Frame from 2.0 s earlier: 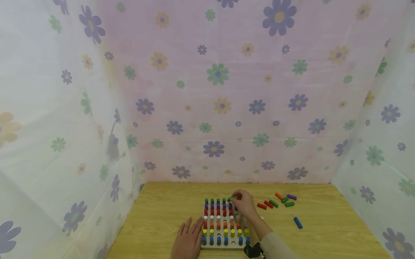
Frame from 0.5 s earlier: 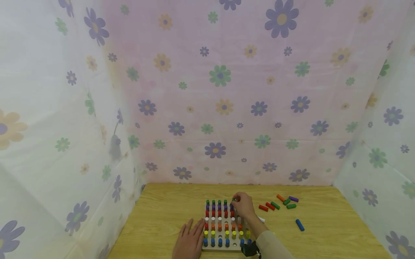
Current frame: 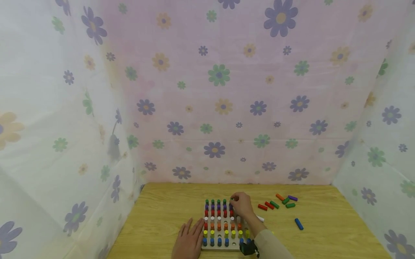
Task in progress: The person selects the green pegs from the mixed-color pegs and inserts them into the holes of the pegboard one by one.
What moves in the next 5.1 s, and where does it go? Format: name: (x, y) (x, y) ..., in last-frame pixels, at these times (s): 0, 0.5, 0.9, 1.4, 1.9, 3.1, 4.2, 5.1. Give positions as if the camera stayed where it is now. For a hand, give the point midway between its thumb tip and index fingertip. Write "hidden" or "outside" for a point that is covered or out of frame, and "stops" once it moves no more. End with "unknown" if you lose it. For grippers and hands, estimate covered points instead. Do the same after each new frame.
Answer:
right hand: (226, 199) (225, 199) (228, 199) (237, 204) (255, 210) (273, 205) stops

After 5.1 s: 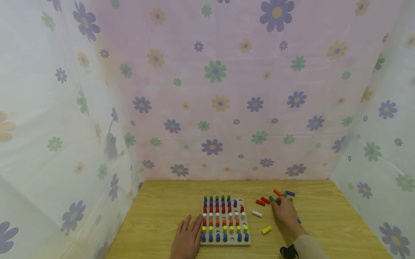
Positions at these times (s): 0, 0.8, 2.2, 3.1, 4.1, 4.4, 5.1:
green peg: (272, 199) (274, 198) (256, 198) (241, 196) (236, 197) stops
right hand: (270, 203) (272, 201) (252, 199) (237, 195) (231, 196) stops

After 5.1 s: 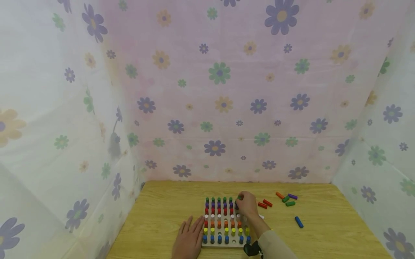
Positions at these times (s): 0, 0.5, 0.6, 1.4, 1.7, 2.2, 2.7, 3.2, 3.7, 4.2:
right hand: (232, 199) (233, 199) (232, 199) (231, 199) (232, 198) (235, 197) (243, 202) (254, 206) (270, 205) (287, 201)

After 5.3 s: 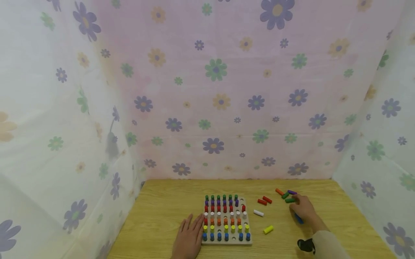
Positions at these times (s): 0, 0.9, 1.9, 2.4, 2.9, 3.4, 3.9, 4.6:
green peg: (290, 201) (291, 203) (290, 203) (292, 200) (292, 196) (284, 198) (276, 201) (263, 198)
right hand: (288, 200) (288, 203) (287, 206) (290, 204) (289, 199) (280, 199) (270, 201) (258, 197)

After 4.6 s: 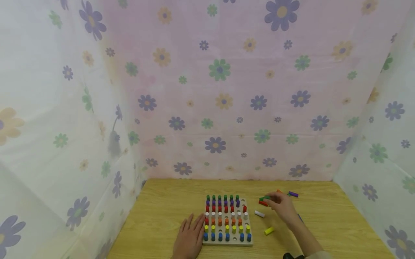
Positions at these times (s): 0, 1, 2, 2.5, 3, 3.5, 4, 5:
green peg: (265, 199) (251, 198) (246, 197) stops
right hand: (259, 198) (246, 198) (241, 197) stops

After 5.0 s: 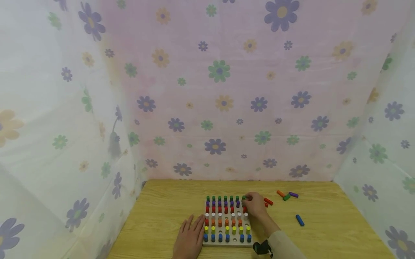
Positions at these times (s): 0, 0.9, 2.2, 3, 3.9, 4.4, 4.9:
right hand: (240, 200) (261, 203) (282, 201) (283, 199) (286, 199) (286, 201) (287, 203)

